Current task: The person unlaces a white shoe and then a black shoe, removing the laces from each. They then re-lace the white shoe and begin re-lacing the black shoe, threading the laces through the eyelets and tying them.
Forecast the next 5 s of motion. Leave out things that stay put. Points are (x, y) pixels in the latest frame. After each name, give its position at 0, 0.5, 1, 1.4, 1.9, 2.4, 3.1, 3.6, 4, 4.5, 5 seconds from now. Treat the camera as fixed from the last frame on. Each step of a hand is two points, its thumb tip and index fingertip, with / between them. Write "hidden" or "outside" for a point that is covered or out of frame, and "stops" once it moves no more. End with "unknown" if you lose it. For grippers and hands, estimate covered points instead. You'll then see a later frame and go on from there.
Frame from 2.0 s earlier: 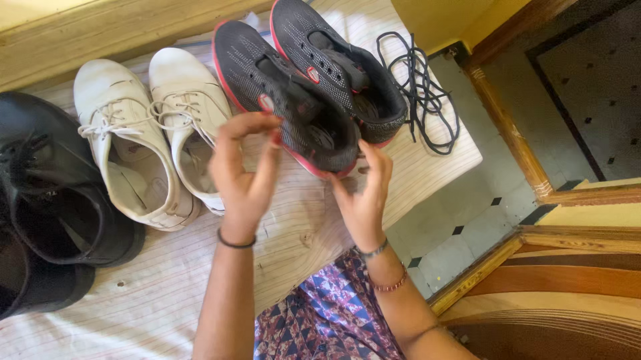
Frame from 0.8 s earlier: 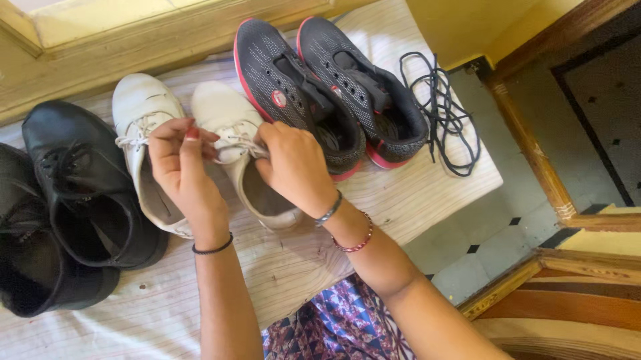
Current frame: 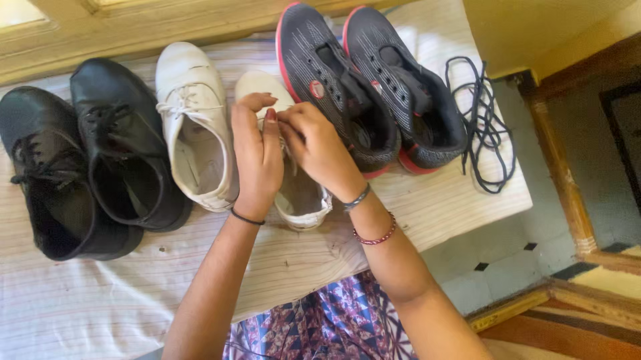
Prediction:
white shoelace: (281, 135) (263, 138) (268, 140) (264, 136) (267, 135) (267, 135) (303, 120) (286, 130) (264, 130) (265, 129) (275, 128)
left hand: (267, 117)/(270, 104) (244, 129)/(239, 102) (186, 168)/(201, 130) (238, 174)/(240, 143) (239, 175)/(245, 144) (248, 162)/(248, 141) (260, 151)/(256, 144) (261, 151)/(256, 144) (262, 153)/(257, 145) (262, 152)/(258, 143) (284, 150)/(258, 126)
right hand: (282, 126)/(276, 118) (274, 124)/(277, 119) (289, 121)/(287, 115) (299, 109)/(296, 105) (293, 119)/(300, 123) (289, 118)/(294, 117) (381, 113)/(382, 100) (303, 117)/(324, 78) (277, 138)/(293, 139) (285, 131)/(292, 129) (300, 129)/(300, 129)

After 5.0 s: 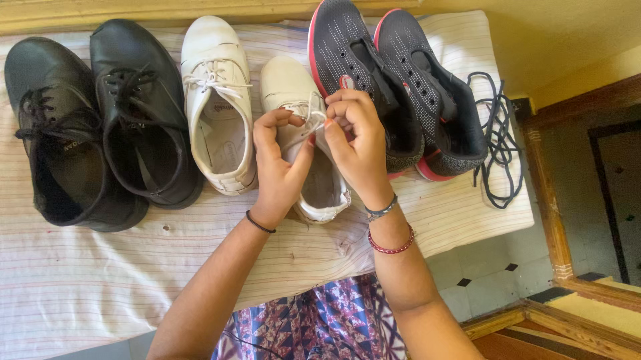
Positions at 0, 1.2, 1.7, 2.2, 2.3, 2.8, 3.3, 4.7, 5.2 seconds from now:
white shoelace: (311, 116) (344, 125) (329, 124) (306, 121) (308, 121) stops
left hand: (308, 140)/(286, 113) (285, 132)/(285, 121) (296, 143)/(301, 114) stops
right hand: (329, 121)/(329, 120) (435, 106)/(417, 86) (363, 116)/(361, 92) (318, 130)/(313, 119) (319, 130)/(315, 124) (322, 137)/(317, 130) (321, 135)/(319, 126) (320, 131)/(325, 119) (321, 118)/(329, 114)

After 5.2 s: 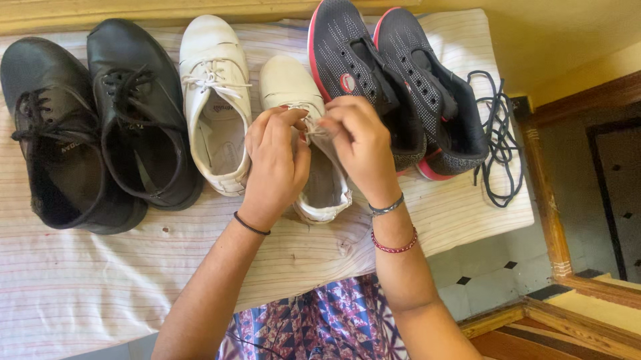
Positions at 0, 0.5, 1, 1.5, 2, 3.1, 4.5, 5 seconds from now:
white shoelace: (311, 120) (310, 119) (330, 123) (335, 130) (311, 131) (311, 125) (304, 118) (292, 138)
left hand: (299, 142)/(303, 113) (300, 142)/(304, 114) (309, 146)/(313, 129) (291, 148)/(291, 140) (208, 178)/(194, 156) (304, 150)/(300, 107) (291, 144)/(282, 120) (283, 159)/(301, 135)
right hand: (321, 118)/(328, 113) (328, 127)/(323, 119) (358, 111)/(358, 102) (414, 106)/(417, 97) (387, 110)/(399, 83) (317, 137)/(312, 111) (354, 135)/(347, 87) (337, 163)/(319, 125)

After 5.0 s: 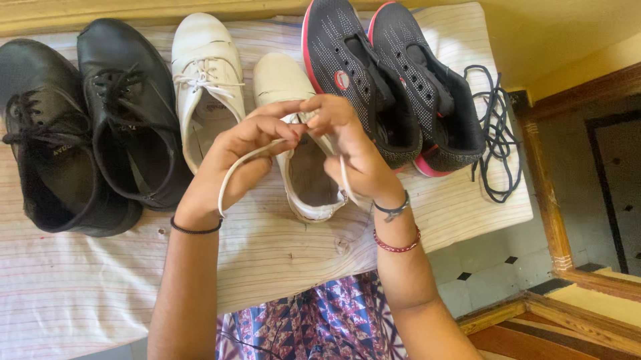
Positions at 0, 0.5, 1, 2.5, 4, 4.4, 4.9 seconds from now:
white shoelace: (285, 138) (296, 119) (285, 130) (299, 117) (300, 114) (307, 111) (312, 118)
left hand: (277, 160)/(294, 135) (266, 131)/(260, 103) (271, 123)/(274, 114) (286, 130)/(283, 114) (286, 129)/(283, 114) (289, 129)/(286, 116) (291, 132)/(288, 119)
right hand: (332, 163)/(312, 125) (322, 117)/(327, 95) (324, 198)/(312, 152) (308, 114)/(312, 100) (310, 114)/(317, 95) (313, 119)/(319, 96) (319, 118)/(324, 92)

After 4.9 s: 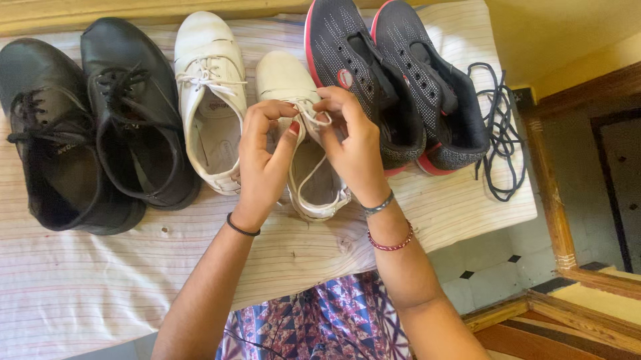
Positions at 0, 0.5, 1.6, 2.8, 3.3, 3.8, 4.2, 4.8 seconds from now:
white shoelace: (314, 114) (318, 121) (299, 116) (313, 146) (254, 118) (254, 121) (300, 140) (266, 129)
left hand: (293, 128)/(290, 115) (308, 136)/(296, 104) (279, 121)/(274, 117) (305, 139)/(305, 125) (204, 115)/(208, 100) (254, 113)/(227, 77) (280, 142)/(294, 98) (236, 103)/(235, 91)
right hand: (320, 114)/(326, 87) (329, 120)/(346, 98) (328, 111)/(329, 106) (337, 157)/(350, 135) (312, 123)/(303, 103) (309, 136)/(302, 110) (308, 139)/(301, 109) (318, 134)/(302, 107)

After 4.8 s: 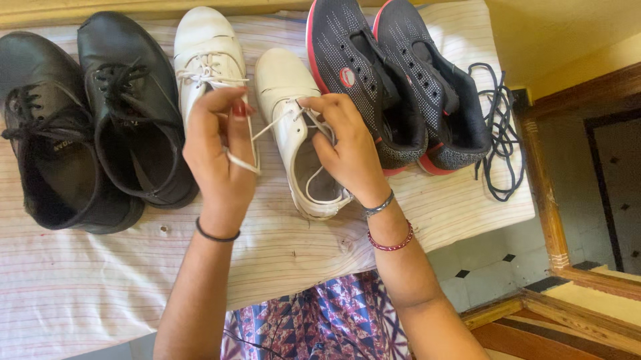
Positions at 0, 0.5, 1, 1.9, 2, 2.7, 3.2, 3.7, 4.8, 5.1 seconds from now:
white shoelace: (268, 128) (285, 150) (289, 117) (292, 112) (295, 112) (313, 127) (283, 110) (318, 134) (303, 114) (341, 127)
left hand: (239, 102)/(238, 89) (265, 183)/(298, 147) (279, 128)/(281, 114) (279, 117)/(283, 117) (281, 119)/(286, 118) (297, 140)/(302, 123) (278, 126)/(277, 118) (281, 120)/(281, 107) (270, 119)/(271, 98) (279, 120)/(281, 107)
right hand: (320, 133)/(305, 106) (306, 120)/(298, 108) (311, 116)/(310, 113) (299, 129)/(297, 119) (297, 132)/(296, 120) (311, 130)/(308, 124) (294, 139)/(294, 121) (369, 145)/(355, 153) (321, 118)/(317, 113) (393, 125)/(383, 118)

